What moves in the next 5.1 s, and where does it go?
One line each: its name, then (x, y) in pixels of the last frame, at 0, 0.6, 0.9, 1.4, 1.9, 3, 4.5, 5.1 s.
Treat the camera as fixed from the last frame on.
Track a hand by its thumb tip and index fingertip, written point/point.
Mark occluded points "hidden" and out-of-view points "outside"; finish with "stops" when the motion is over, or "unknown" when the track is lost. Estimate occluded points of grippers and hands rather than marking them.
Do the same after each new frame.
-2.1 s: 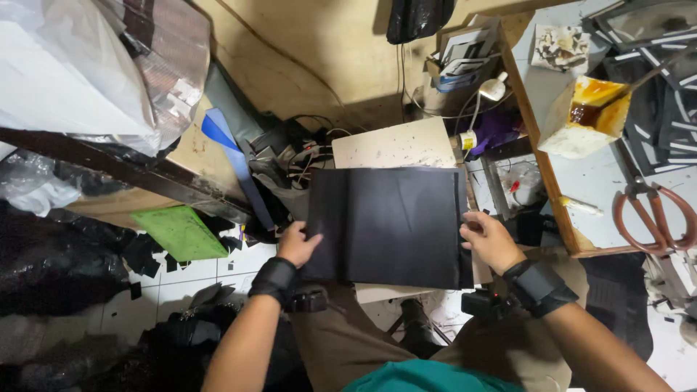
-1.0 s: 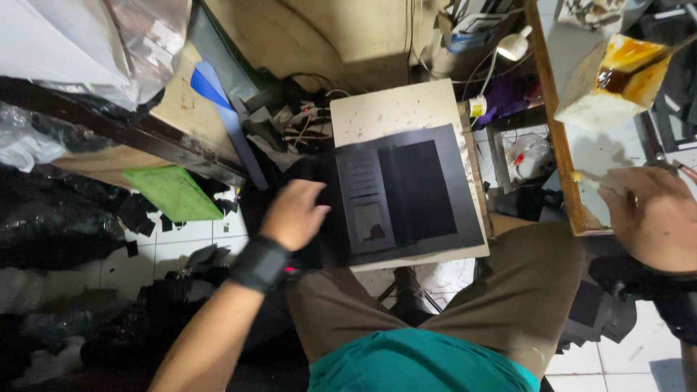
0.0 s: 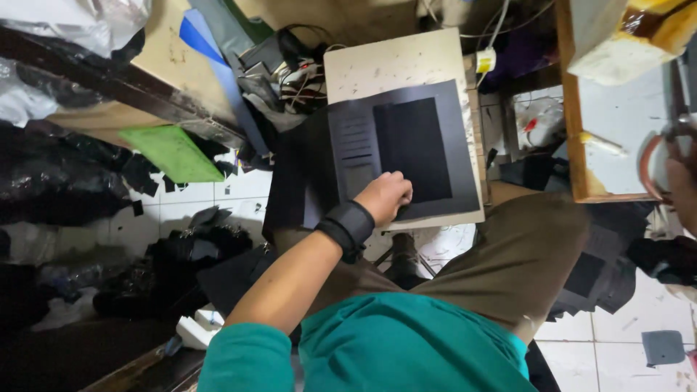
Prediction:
scissors with reddish-brown handles: (678, 133) (572, 205) (476, 216) (460, 216) (474, 216) (466, 215) (440, 127) (440, 126)
left hand: (402, 200)/(403, 202) (403, 189)/(402, 190) (403, 185)/(402, 187) (405, 187)/(405, 188) (401, 198)/(406, 191) (408, 185)/(407, 187) (392, 88)/(393, 87) (399, 98)/(394, 98)
right hand: (677, 167)/(673, 137) (579, 237)/(584, 193) (488, 247)/(487, 205) (466, 235)/(459, 205) (488, 244)/(482, 207) (476, 245)/(471, 208) (436, 153)/(439, 116) (440, 153)/(440, 116)

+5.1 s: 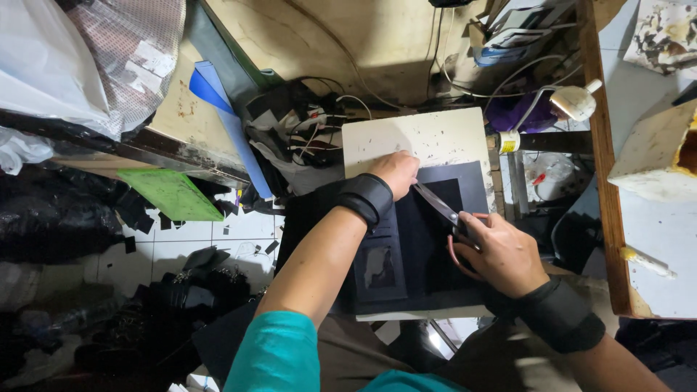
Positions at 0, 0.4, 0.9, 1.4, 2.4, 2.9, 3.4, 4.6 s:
left hand: (414, 181)/(410, 179) (410, 174)/(406, 176) (404, 168)/(407, 170) (410, 178)/(407, 178) (415, 184)/(410, 183) (412, 190)/(414, 184) (411, 177)/(410, 178) (415, 178)/(409, 177)
right hand: (457, 250)/(459, 213) (452, 248)/(454, 211) (457, 248)/(460, 212) (458, 252)/(463, 215) (461, 258)/(464, 220) (461, 261)/(466, 221) (468, 257)/(472, 221) (455, 251)/(457, 213)

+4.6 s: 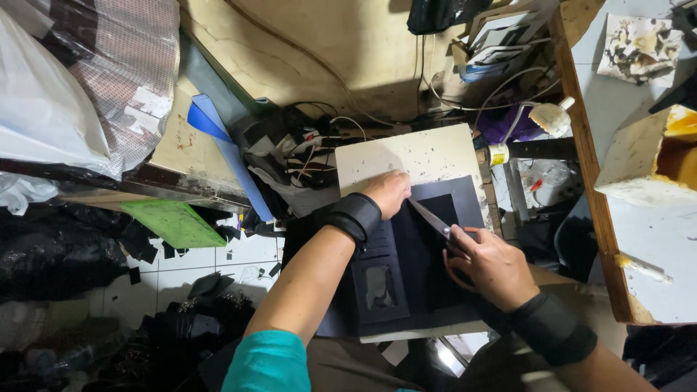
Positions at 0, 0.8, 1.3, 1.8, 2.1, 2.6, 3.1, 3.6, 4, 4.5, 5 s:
black leather cover with card slots: (394, 259) (394, 259) (394, 259) (394, 259) (394, 259) (393, 261) (386, 258) (384, 263) (382, 253) (384, 258) (383, 251)
scissors with reddish-brown handles: (452, 236) (453, 238) (452, 237) (448, 234) (451, 234) (649, 290) (696, 260) (696, 250) stops
small white glue brush: (644, 268) (644, 268) (644, 268) (644, 268) (644, 268) (644, 268) (644, 268) (644, 268) (638, 278) outside (685, 155)
left hand: (409, 193)/(404, 192) (404, 191)/(401, 191) (404, 195)/(401, 195) (406, 194)/(403, 192) (395, 200)/(403, 185) (357, 228)/(355, 219) (357, 244)/(335, 229) (346, 254)/(334, 236) (343, 249)/(329, 231) (356, 241)/(343, 227) (421, 275)/(449, 259)
right hand: (453, 264)/(452, 225) (454, 267)/(454, 228) (454, 266)/(454, 228) (454, 263)/(450, 225) (455, 264)/(455, 225) (626, 321)/(663, 284) (687, 287)/outside (665, 284)/(676, 264) (651, 284)/(656, 274) outside outside/(676, 143)

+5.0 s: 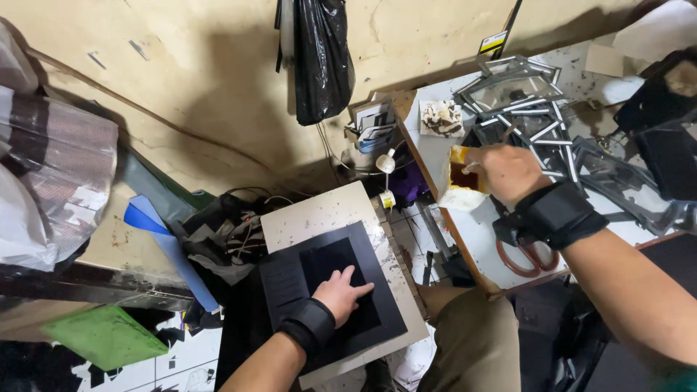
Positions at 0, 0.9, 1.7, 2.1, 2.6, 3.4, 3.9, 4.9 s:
small white glue brush: (476, 166) (447, 206) (359, 227) (355, 225) (359, 240) (372, 287) (379, 307) (415, 284)
left hand: (350, 305)/(370, 284) (354, 288)/(363, 283) (357, 292)/(356, 275) (355, 293)/(354, 276) (354, 294)/(353, 273) (353, 293)/(356, 273) (356, 292)/(355, 273) (356, 290)/(346, 251)
right hand: (486, 169)/(471, 160) (460, 209)/(443, 202) (356, 227)/(357, 227) (356, 226)/(356, 228) (361, 239)/(360, 241) (375, 287)/(377, 288) (385, 307)/(381, 307) (427, 289)/(418, 279)

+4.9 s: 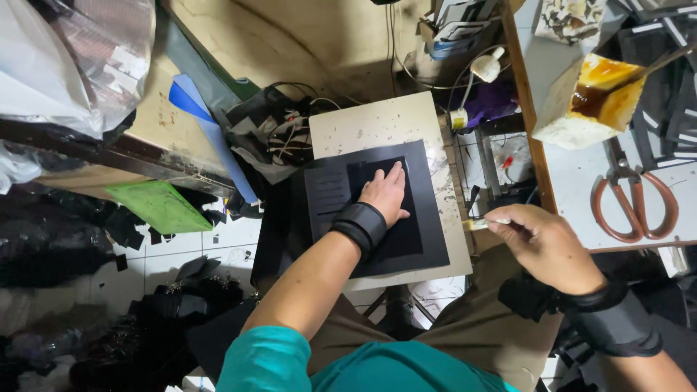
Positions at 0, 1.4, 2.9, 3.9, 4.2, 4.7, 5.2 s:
black leather cover with card slots: (354, 212) (359, 206) (397, 182) (391, 178) (390, 181) (394, 190) (394, 190)
small white glue brush: (487, 223) (585, 197) stops
left hand: (402, 215)/(400, 172) (321, 212)/(294, 189) (365, 216)/(372, 193) (358, 200)/(354, 198) (314, 196)/(315, 194) (328, 207)/(324, 210) (323, 207)/(318, 210)
right hand: (500, 231)/(493, 219) (510, 227)/(511, 209) (454, 226)/(451, 206) (458, 233)/(455, 212) (456, 223)/(457, 200) (458, 226)/(460, 206) outside

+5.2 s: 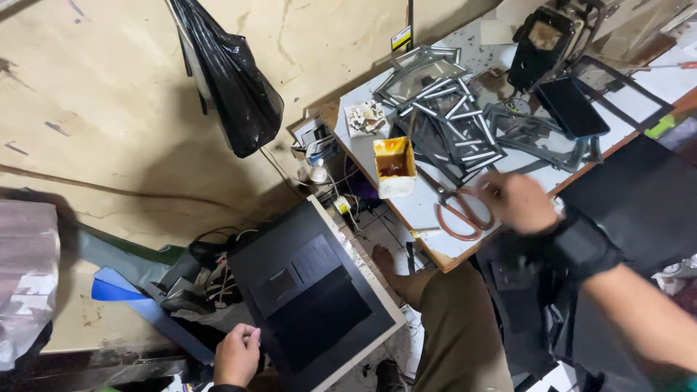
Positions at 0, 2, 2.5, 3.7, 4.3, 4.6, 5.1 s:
clear plastic window with black frame: hidden hidden (310, 312) (307, 329) (315, 332) (320, 338) (291, 311)
left hand: (256, 334)/(255, 339) (293, 304)/(313, 310) (262, 323)/(255, 299) (294, 315)/(294, 304) (298, 322)/(297, 310) (298, 321)/(294, 306) (252, 315)/(253, 302)
right hand: (478, 194)/(479, 189) (529, 158)/(521, 155) (362, 332)/(357, 319) (293, 319)/(289, 319) (303, 317)/(297, 319) (303, 319)/(298, 321) (336, 323)/(346, 337)

